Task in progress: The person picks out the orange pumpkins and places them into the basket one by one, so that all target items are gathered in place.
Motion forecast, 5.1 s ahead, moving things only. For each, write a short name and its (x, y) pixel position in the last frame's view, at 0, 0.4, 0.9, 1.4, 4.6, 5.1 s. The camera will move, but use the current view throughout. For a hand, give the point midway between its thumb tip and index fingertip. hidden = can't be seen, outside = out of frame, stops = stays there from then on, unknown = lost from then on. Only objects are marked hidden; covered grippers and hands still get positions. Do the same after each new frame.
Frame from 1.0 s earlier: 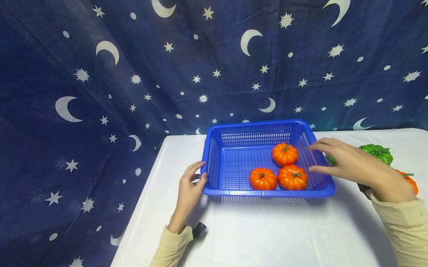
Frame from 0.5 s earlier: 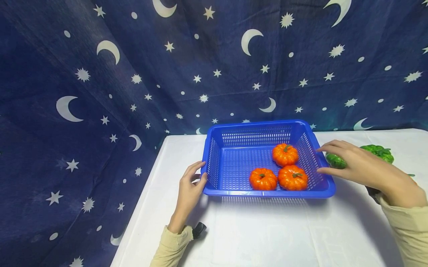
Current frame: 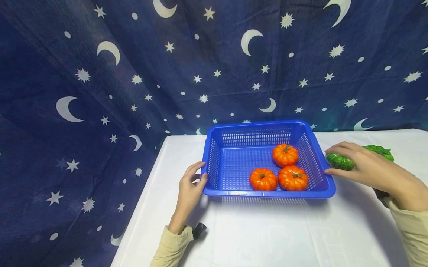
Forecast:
right hand: (328, 164) (335, 164) (345, 166) (356, 169) (388, 184) (384, 181)

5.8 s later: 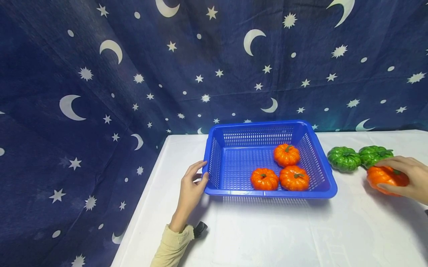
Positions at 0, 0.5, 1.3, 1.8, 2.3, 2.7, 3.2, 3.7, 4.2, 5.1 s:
orange pumpkin: (387, 179) (383, 176) (371, 170) (364, 166) (357, 165) (351, 161) (344, 158) (336, 155) (322, 152) (307, 152)
right hand: (378, 181) (373, 178) (368, 170) (361, 168) (352, 167) (348, 163) (340, 160) (330, 157) (317, 154) (302, 155)

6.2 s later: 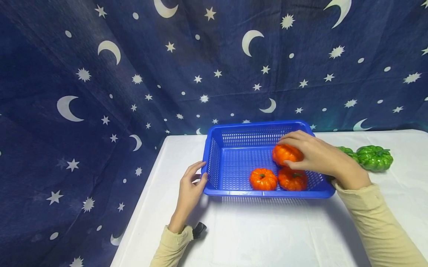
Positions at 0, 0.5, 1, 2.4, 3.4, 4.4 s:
orange pumpkin: (288, 154) (281, 154) (276, 155) (266, 157) (263, 157) (261, 156)
right hand: (284, 156) (277, 157) (271, 156) (261, 159) (259, 158) (255, 157)

